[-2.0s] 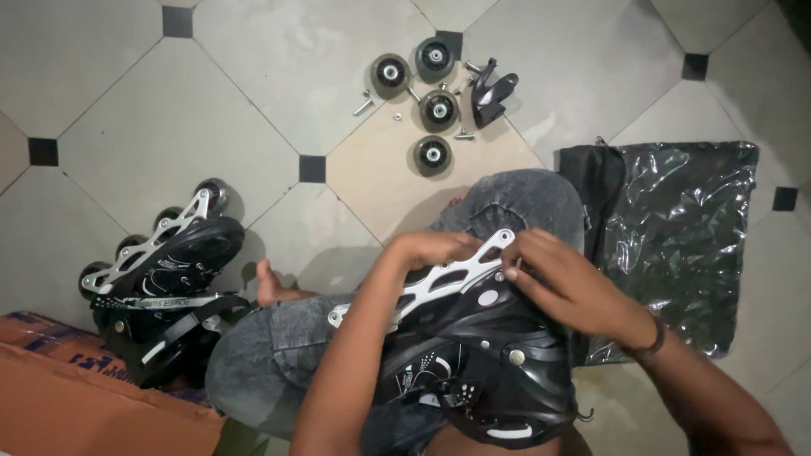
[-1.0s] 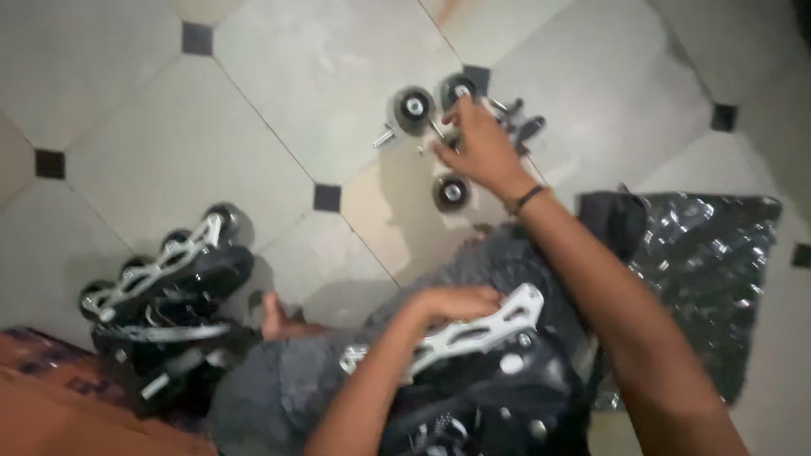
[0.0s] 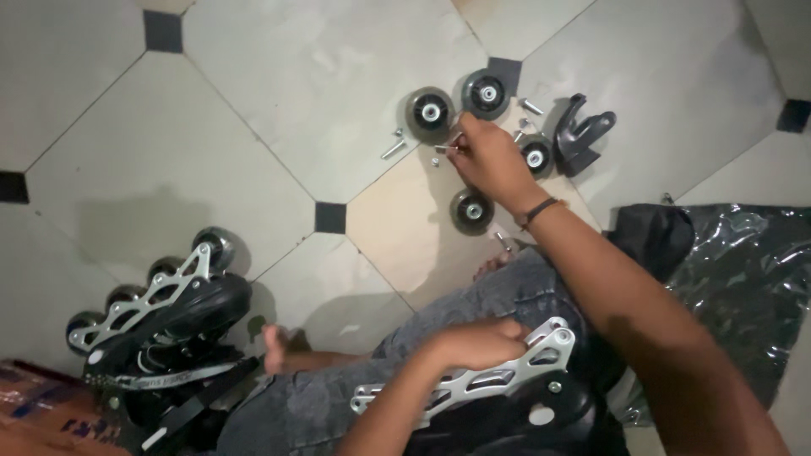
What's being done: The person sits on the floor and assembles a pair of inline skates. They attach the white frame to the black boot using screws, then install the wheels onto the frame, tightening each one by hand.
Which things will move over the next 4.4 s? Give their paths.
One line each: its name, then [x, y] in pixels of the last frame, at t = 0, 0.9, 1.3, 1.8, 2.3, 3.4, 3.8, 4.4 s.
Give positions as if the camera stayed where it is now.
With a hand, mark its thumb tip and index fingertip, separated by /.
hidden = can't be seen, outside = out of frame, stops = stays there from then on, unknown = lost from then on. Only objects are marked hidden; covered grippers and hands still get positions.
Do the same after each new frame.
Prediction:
silver hex key: hidden [449, 146] [462, 141] [507, 127] [500, 133] [504, 107] [527, 99] [524, 113]
long silver axle bolt: [394, 149] [394, 149] [419, 174] [446, 164] [442, 164] [388, 154] [388, 153] [350, 173]
short silver axle bolt: [445, 147] [436, 160] [437, 168] [455, 168] [453, 164] [467, 173] stops
small silver cap screw: [398, 132] [398, 132] [398, 132] [398, 132] [398, 132] [398, 132] [398, 145] [359, 165]
left hand: [518, 351]/[528, 353] [394, 167]/[380, 138] [417, 170]/[417, 166] [442, 184]/[442, 175] [439, 183]/[442, 174] [409, 163]/[373, 128] [409, 164]/[392, 137] [360, 171]/[356, 165]
right hand: [449, 152]/[457, 134] [447, 156]/[451, 139] [442, 165]/[454, 145] [462, 158]/[503, 115] [465, 154]/[503, 121] [480, 137]/[507, 117] [496, 127]/[526, 109] [502, 148]/[527, 127]

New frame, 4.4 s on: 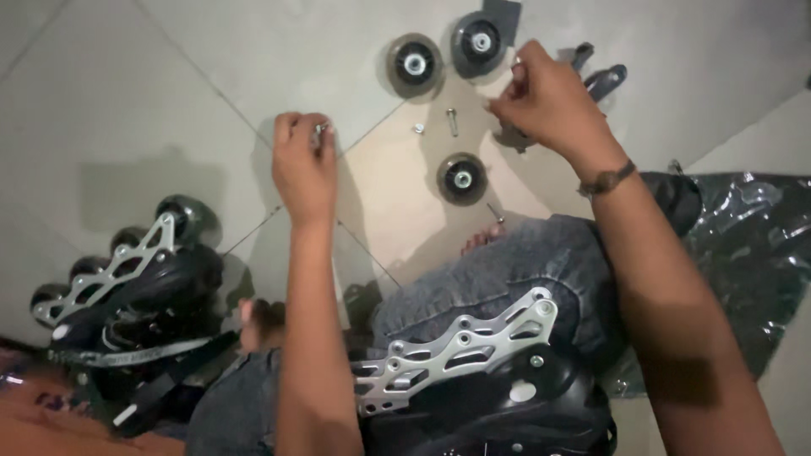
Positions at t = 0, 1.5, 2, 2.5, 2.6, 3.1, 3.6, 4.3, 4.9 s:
dark skate wheel: hidden [575, 129] [613, 91] stops
silver hex key: [517, 61] [600, 81] [659, 41] [544, 65] [556, 57] [492, 100] [478, 105] [519, 83] [478, 126]
long silver axle bolt: [316, 137] [266, 169] stops
long silver axle bolt: [515, 113] [515, 113] [515, 113] [515, 113] [515, 113] [515, 113] [515, 113] [515, 113] [471, 135]
short silver axle bolt: [528, 72] [528, 72] [528, 72] [531, 80] [534, 77] [478, 118] [462, 141] [457, 147] hidden
short silver axle bolt: [495, 213] [495, 213] [495, 213] [474, 184] [469, 178] [446, 147] [446, 144] hidden hidden
small silver cap screw: [324, 128] [270, 159] stops
left hand: [328, 134]/[323, 127] [419, 199]/[414, 160] [410, 190]/[393, 149] [479, 234]/[488, 221] [461, 200]/[474, 177] [455, 165]/[442, 136] [448, 162]/[445, 123] [457, 165]/[460, 126] [458, 165]/[455, 128]
right hand: [491, 104]/[520, 79] [567, 132]/[603, 89] [614, 80]/[657, 42] [530, 88]/[551, 64] [538, 82]/[558, 59] [480, 127]/[491, 103] [467, 130]/[486, 110] [500, 135]/[526, 89] [479, 159]/[479, 117]

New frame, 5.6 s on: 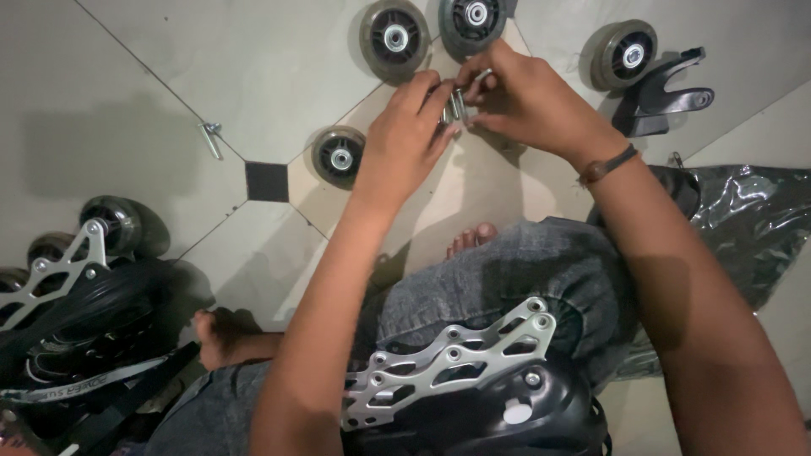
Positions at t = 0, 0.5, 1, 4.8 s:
silver hex key: [482, 76] [503, 65] [550, 32] hidden
long silver axle bolt: [460, 104] [471, 109] [480, 99] hidden
left hand: [455, 133]/[450, 86] [464, 119]/[458, 79] [460, 97]/[462, 78] [463, 147]/[459, 86]
right hand: [471, 122]/[471, 75] [479, 89]/[508, 69] [495, 72]/[546, 54] outside

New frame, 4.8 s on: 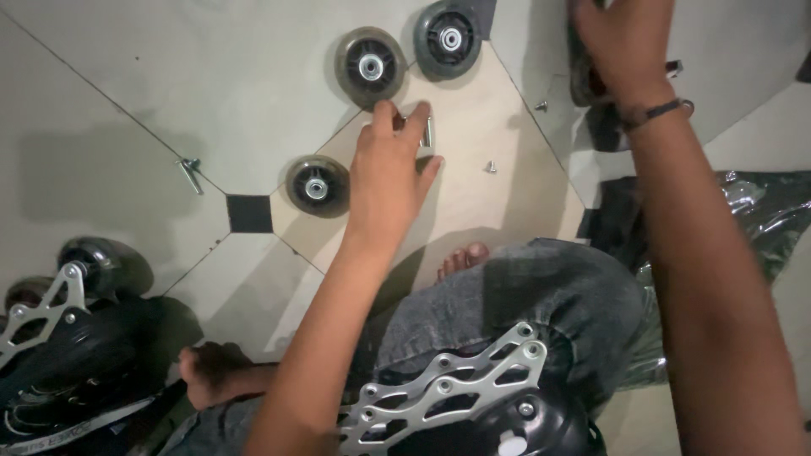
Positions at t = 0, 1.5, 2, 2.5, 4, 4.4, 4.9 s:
black inline skate with wheelless white frame: [469, 418] [469, 418] [469, 418] [469, 418] outside outside outside
dark skate wheel: [370, 66] [342, 46] stops
silver hex key: hidden [521, 64] [542, 102] [514, 121] outside outside [522, 414]
small silver cap screw: hidden [384, 75] [387, 89] [390, 103] stops
small silver cap screw: [542, 106] hidden [526, 119] [435, 154] stops
left hand: [435, 165]/[425, 105] [399, 128]/[396, 77] [373, 120]/[384, 90] [370, 152]/[367, 145] outside/[485, 415] outside outside
right hand: outside [497, 94]/[514, 85] [529, 118]/[539, 97] [473, 147]/[498, 123] outside outside outside/[575, 453]

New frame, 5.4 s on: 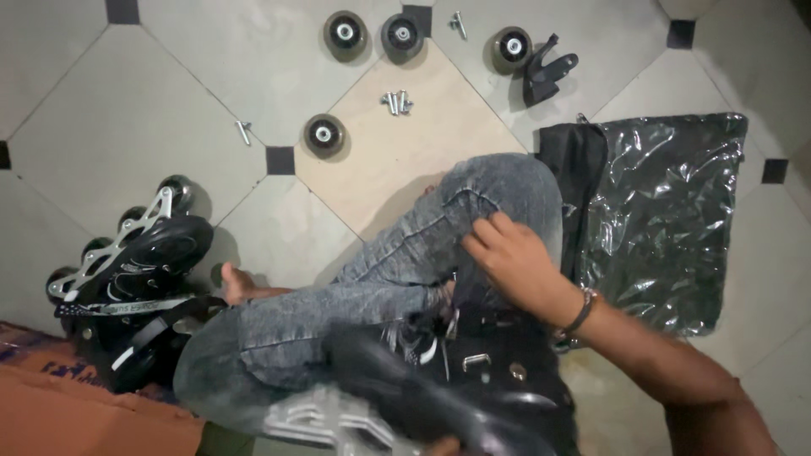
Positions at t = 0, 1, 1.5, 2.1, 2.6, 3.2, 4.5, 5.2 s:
black inline skate with wheelless white frame: [444, 399] [450, 401] [441, 417] [458, 416] [455, 385] [465, 361] [450, 377] [435, 359]
silver hex key: hidden hidden hidden hidden [594, 291] [569, 326] [528, 379] [544, 378]
left hand: [441, 394]/[439, 363] [464, 290]/[463, 282] [355, 174]/[353, 162] [400, 450]/[403, 415] outside/[520, 400] [521, 429]/[521, 359] [508, 455]/[477, 442] [494, 446]/[484, 451]
right hand: [480, 260]/[472, 245] [480, 367]/[480, 368] [513, 322]/[508, 331] [564, 322]/[556, 342] [583, 289]/[566, 298] [566, 324]/[546, 326] [531, 365]/[518, 362] [534, 368]/[523, 359]

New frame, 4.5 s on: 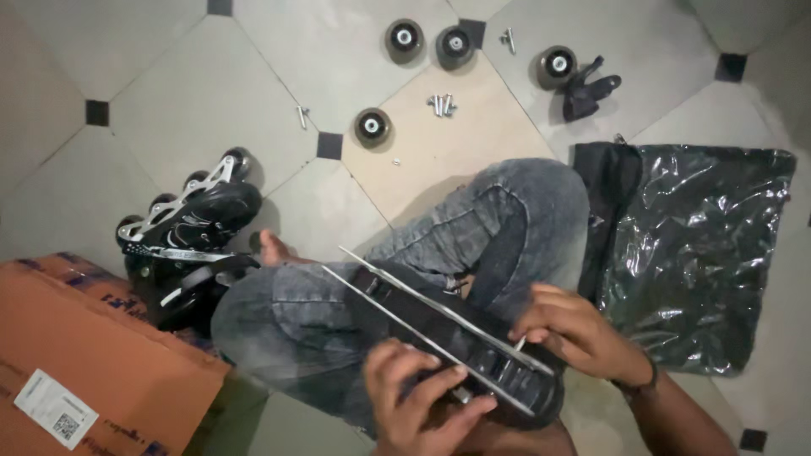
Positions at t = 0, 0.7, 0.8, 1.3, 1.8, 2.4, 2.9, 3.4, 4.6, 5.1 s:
black inline skate with wheelless white frame: [450, 348] [428, 361] [430, 359] [436, 355] [446, 357] [450, 352] [425, 316] [400, 310] [396, 282] [396, 282]
silver hex key: [521, 342] [539, 345] [551, 353] [514, 340] [511, 336] [505, 341] [487, 338] [455, 340] [395, 144] [379, 184]
silver frame mounting bolt: hidden hidden hidden hidden [471, 400] [443, 404] [366, 149] [397, 170] hidden hidden
left hand: [493, 402]/[463, 379] [482, 402]/[471, 399] [477, 400]/[465, 397] [472, 395]/[456, 392] [481, 405]/[461, 393] [449, 407]/[438, 385] [360, 160]/[360, 152] [394, 181]/[386, 153] [395, 194]/[415, 169] [315, 205]/[323, 200]
right hand: [526, 333]/[515, 332] [530, 342]/[521, 335] [538, 347]/[528, 340] [514, 337]/[506, 337] [515, 344]/[482, 317] [522, 341]/[496, 336] [502, 335]/[484, 333] [471, 331]/[457, 337] [396, 144]/[397, 140] [381, 193]/[386, 185]

